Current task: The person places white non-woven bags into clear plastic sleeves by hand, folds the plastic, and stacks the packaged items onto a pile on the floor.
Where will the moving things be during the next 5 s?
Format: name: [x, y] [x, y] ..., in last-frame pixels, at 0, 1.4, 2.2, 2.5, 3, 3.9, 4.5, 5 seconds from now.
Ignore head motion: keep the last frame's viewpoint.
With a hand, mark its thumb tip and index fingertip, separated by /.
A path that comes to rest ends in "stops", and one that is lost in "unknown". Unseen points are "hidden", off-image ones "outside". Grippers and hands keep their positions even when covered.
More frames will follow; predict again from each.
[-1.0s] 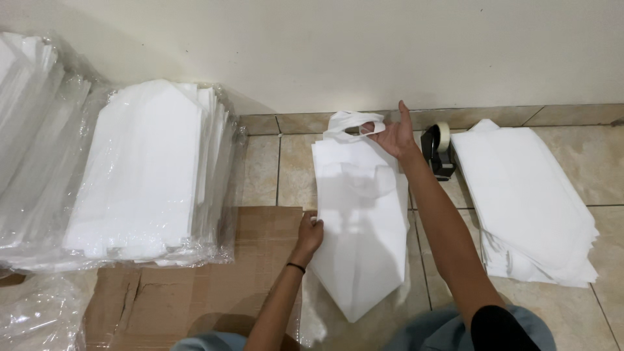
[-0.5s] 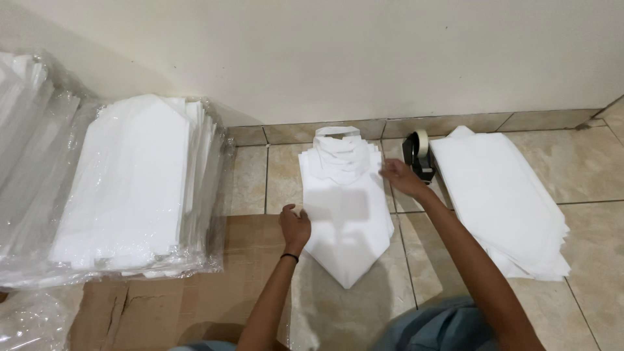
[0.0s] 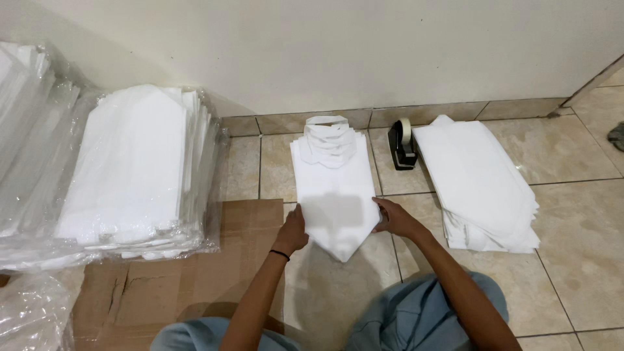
stack of white handled bags: [334, 189] [335, 188] [334, 188] [333, 188] [325, 191] [269, 194] [272, 190] [272, 190]
bunch of white non-woven bags: [475, 176] [475, 176] [475, 176] [475, 176] [475, 176] [475, 176] [475, 176] [462, 174]
left hand: [303, 236]/[298, 207] [299, 228]/[302, 194] [295, 214]/[288, 206] [305, 216]/[301, 213] [301, 210]/[292, 208] [238, 216]/[226, 210] [423, 202]/[411, 192] [429, 187]/[425, 180]
right hand: [367, 232]/[370, 197] [362, 232]/[374, 189] [376, 204]/[384, 196] [367, 210]/[375, 200] [359, 217]/[368, 209] [329, 220]/[332, 211] [440, 224]/[461, 192] [458, 202]/[458, 188]

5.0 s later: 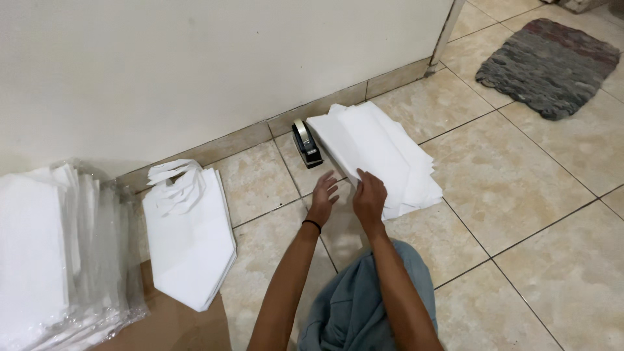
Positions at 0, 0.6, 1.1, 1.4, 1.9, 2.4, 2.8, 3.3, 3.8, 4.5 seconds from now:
bunch of white non-woven bags: [363, 154] [354, 119] [360, 157] [364, 160] [366, 154] [381, 153] stops
single white non-woven bag: hidden hidden hidden hidden hidden [304, 202] [283, 228] [276, 222] stops
single white non-woven bag: hidden hidden hidden hidden hidden [380, 154] [380, 154] [380, 154] [380, 154] [365, 154]
left hand: [333, 177]/[331, 171] [326, 175]/[327, 163] [343, 188]/[318, 185] [334, 184]/[320, 185] [326, 171]/[332, 181] [268, 218]/[268, 205] [258, 256]/[252, 252] [270, 248]/[259, 236] [335, 194]/[330, 197] [305, 170]/[323, 176]
right hand: [363, 182]/[358, 169] [389, 169]/[387, 161] [377, 180]/[404, 184] [396, 186]/[405, 186] [400, 171]/[399, 164] [330, 222]/[324, 208] [315, 229]/[317, 222] [309, 226]/[314, 211] [393, 184]/[410, 185] [361, 190]/[362, 185]

